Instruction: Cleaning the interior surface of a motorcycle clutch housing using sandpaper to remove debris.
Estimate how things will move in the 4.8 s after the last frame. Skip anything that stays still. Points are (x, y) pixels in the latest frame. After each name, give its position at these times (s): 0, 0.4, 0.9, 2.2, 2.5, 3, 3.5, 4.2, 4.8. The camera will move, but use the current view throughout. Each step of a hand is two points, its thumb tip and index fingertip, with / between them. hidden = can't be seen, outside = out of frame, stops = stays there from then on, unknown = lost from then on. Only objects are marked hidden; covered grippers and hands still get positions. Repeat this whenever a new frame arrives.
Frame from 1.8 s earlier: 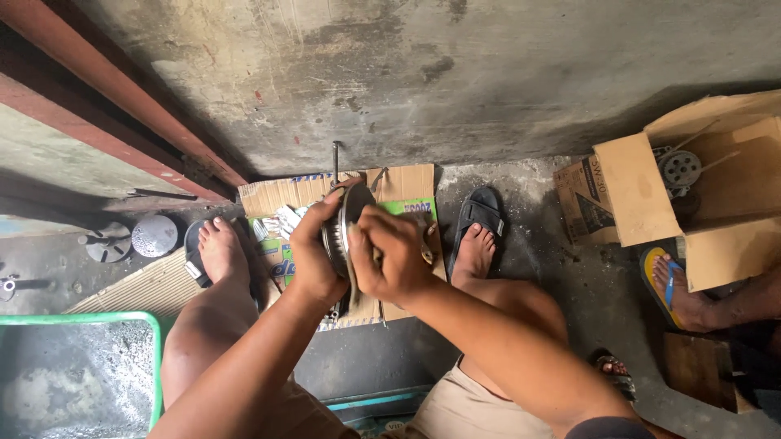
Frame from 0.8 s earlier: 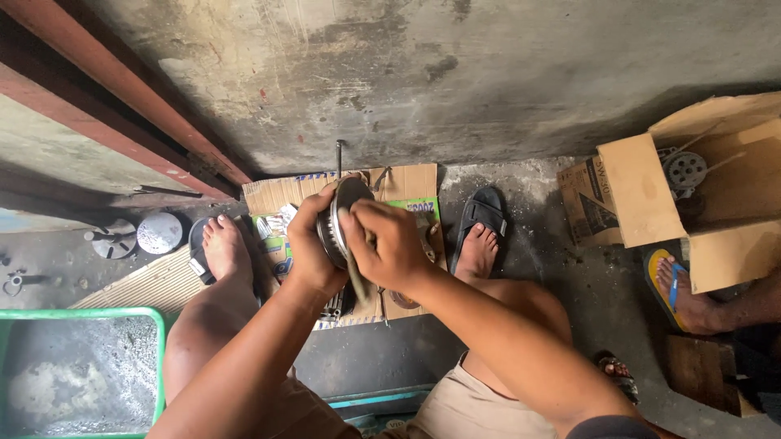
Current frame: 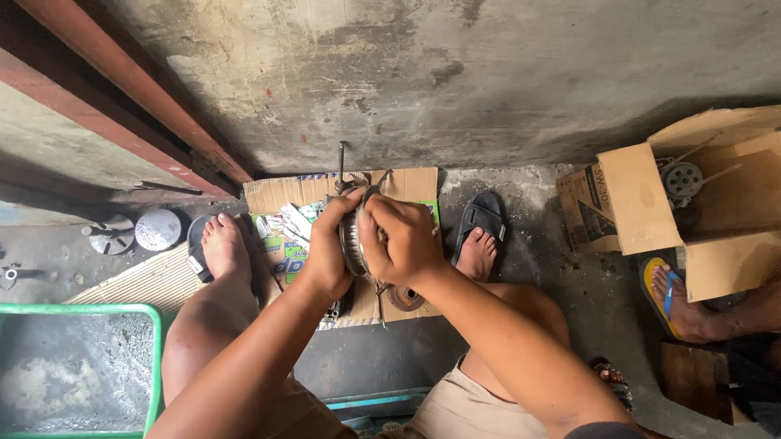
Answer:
round ribbed metal clutch hub: (358, 237) (364, 239) (341, 211) (325, 203) (338, 213) (308, 197) (337, 217) (342, 212) (307, 201)
worn olive-brown piece of sandpaper: (371, 195) (380, 194) (348, 223) (321, 190) (340, 168) (331, 235) (342, 184) (344, 243) (326, 189)
left hand: (355, 192)/(371, 196) (359, 188)/(381, 188) (317, 173)/(350, 173) (292, 181)/(314, 175) (318, 186)/(340, 165) (268, 174)/(292, 158) (311, 181)/(342, 165) (311, 178)/(348, 172) (261, 184)/(296, 157)
right hand: (367, 214)/(366, 234) (380, 185)/(376, 199) (338, 228)/(352, 210) (346, 243)/(321, 199) (355, 224)/(342, 164) (334, 274)/(310, 223) (352, 249)/(341, 186) (338, 266)/(315, 216) (347, 229)/(325, 176)

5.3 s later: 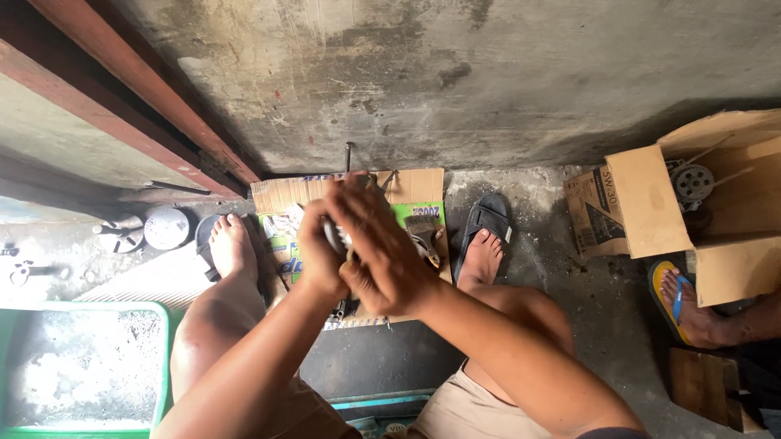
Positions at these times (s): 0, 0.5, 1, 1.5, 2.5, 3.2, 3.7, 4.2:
round ribbed metal clutch hub: (344, 224) (335, 209) (333, 212) (366, 237) (374, 242) (348, 221) (392, 263) (371, 236)
worn olive-brown piece of sandpaper: (351, 257) (359, 170) (368, 211) (378, 254) (382, 234) (397, 241) (410, 246) (394, 256)
left hand: (330, 191)/(350, 179) (299, 186)/(333, 172) (304, 190)/(333, 182) (357, 199)/(374, 183) (369, 205)/(383, 202) (322, 186)/(343, 186) (390, 222)/(410, 209) (349, 203)/(370, 195)
right hand: (342, 268)/(326, 198) (366, 208)/(353, 162) (353, 238)/(327, 210) (370, 217)/(354, 162) (383, 200)/(364, 153) (365, 224)/(361, 230) (401, 208)/(406, 229) (388, 242)/(385, 240)

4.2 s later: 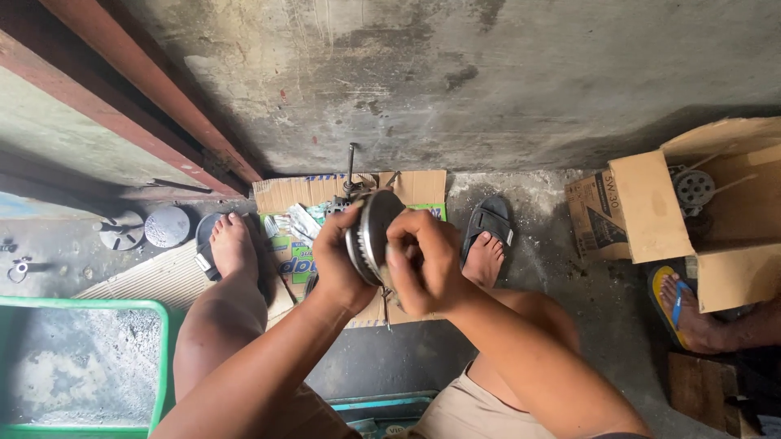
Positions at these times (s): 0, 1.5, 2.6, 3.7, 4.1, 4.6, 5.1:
round ribbed metal clutch hub: (376, 238) (367, 228) (372, 227) (353, 214) stops
worn olive-brown piece of sandpaper: (400, 259) (372, 193) (387, 181) (374, 221) stops
left hand: (355, 204)/(375, 196) (338, 187)/(365, 183) (349, 202)/(370, 191) (327, 177)/(343, 178) stops
right hand: (394, 244)/(392, 242) (381, 204)/(374, 189) (394, 183)/(385, 169) (371, 226)/(359, 211) stops

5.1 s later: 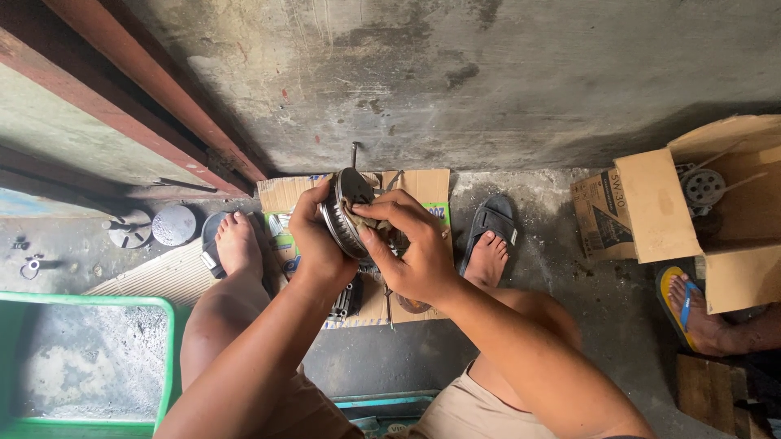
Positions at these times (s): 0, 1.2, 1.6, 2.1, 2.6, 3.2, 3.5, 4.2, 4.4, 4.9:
round ribbed metal clutch hub: (349, 216) (342, 210) (350, 212) (369, 227) (366, 227) (363, 228) (358, 218) (350, 196) (360, 208) (349, 209)
worn olive-brown piece of sandpaper: (369, 219) (353, 226) (355, 221) (397, 180) (393, 184) (385, 188) (365, 227) (346, 236) (353, 232) (390, 180)
left hand: (328, 181)/(345, 175) (318, 182)/(341, 175) (329, 185)/(348, 158) (362, 218)/(387, 161) (363, 219)/(382, 159) (360, 203)/(379, 162) (341, 186)/(364, 162) (328, 169)/(354, 147) (344, 176)/(367, 154) (310, 182)/(356, 150)
right hand: (364, 227)/(352, 211) (354, 233)/(346, 219) (360, 229)/(351, 213) (405, 187)/(388, 174) (403, 189)/(385, 176) (391, 193)/(372, 181) (371, 217)/(351, 210) (353, 246)/(342, 231) (357, 231)/(350, 217) (392, 171)/(383, 170)

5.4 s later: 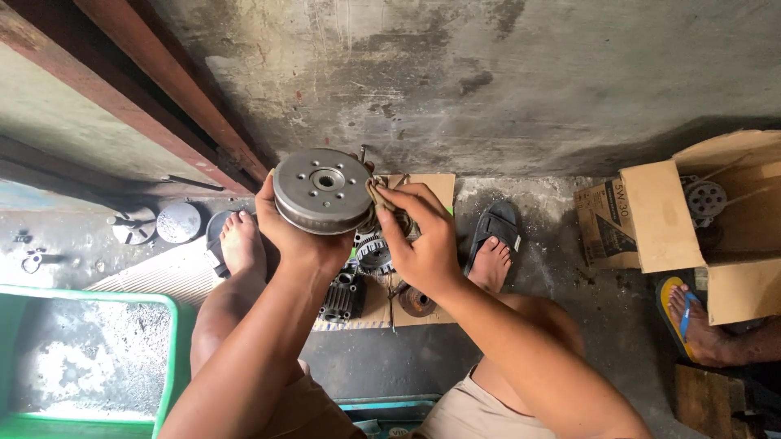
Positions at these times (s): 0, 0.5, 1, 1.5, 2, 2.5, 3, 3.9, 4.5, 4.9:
round ribbed metal clutch hub: (323, 190) (345, 197) (378, 219) (376, 225) (378, 230) (375, 220) (377, 227) (368, 218) (353, 208) (363, 214)
worn olive-brown piece of sandpaper: (383, 199) (356, 226) (379, 212) (370, 225) (390, 191) (364, 225) (384, 190) (372, 217) (355, 210) (369, 216)
left hand: (271, 177)/(308, 162) (304, 172)/(338, 148) (344, 193)/(392, 153) (341, 195)/(392, 161) (356, 192)/(396, 168) (349, 181)/(396, 168) (356, 174)/(389, 173) (344, 178)/(386, 169) (325, 178)/(357, 160) (334, 179)/(373, 162)
right hand: (384, 203)/(375, 192) (364, 236)/(351, 220) (391, 218)/(379, 202) (378, 233)/(373, 225) (402, 193)/(397, 193) (370, 230)/(365, 226) (394, 190)/(387, 188) (371, 223)/(373, 226) (369, 222)/(350, 204) (372, 222)/(352, 211)

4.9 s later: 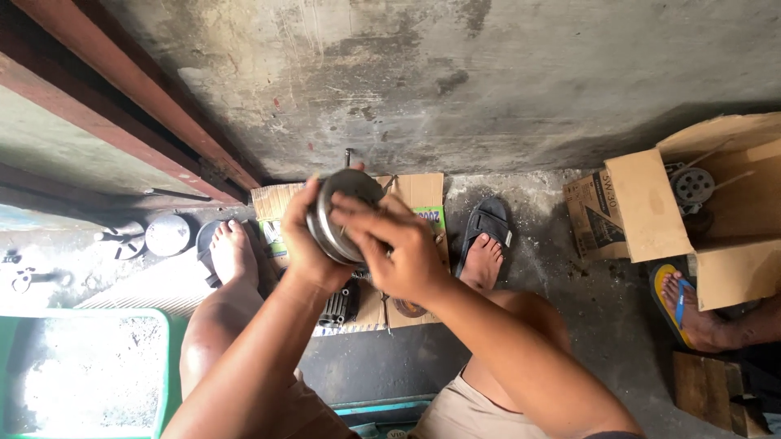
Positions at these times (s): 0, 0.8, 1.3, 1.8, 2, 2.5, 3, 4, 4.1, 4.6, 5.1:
round ribbed metal clutch hub: (345, 217) (352, 222) (358, 225) (346, 220) (346, 219) (336, 208) (335, 212) (347, 207) (354, 205) (386, 201) (411, 205)
worn olive-brown piece of sandpaper: (348, 219) (350, 223) (372, 184) (358, 188) (351, 192) (360, 179) (358, 200) (385, 234) hidden hidden hidden
left hand: (314, 184)/(355, 165) (324, 192)/(359, 161) (337, 191)/(363, 174) (325, 180)/(361, 162) (319, 182)/(354, 164) (297, 171)/(331, 160) (306, 180)/(326, 174) (317, 160)/(351, 176) (325, 160)/(362, 175) (377, 188)/(359, 191) (368, 251)/(351, 230)
right hand: (351, 226)/(330, 216) (357, 231)/(341, 224) (384, 189)/(366, 179) (365, 213)/(342, 200) (364, 211)/(338, 199) (373, 192)/(355, 173) (357, 208)/(349, 206) (349, 247)/(362, 194) (358, 238)/(371, 198) (386, 190)/(403, 199) (416, 198)/(428, 205)

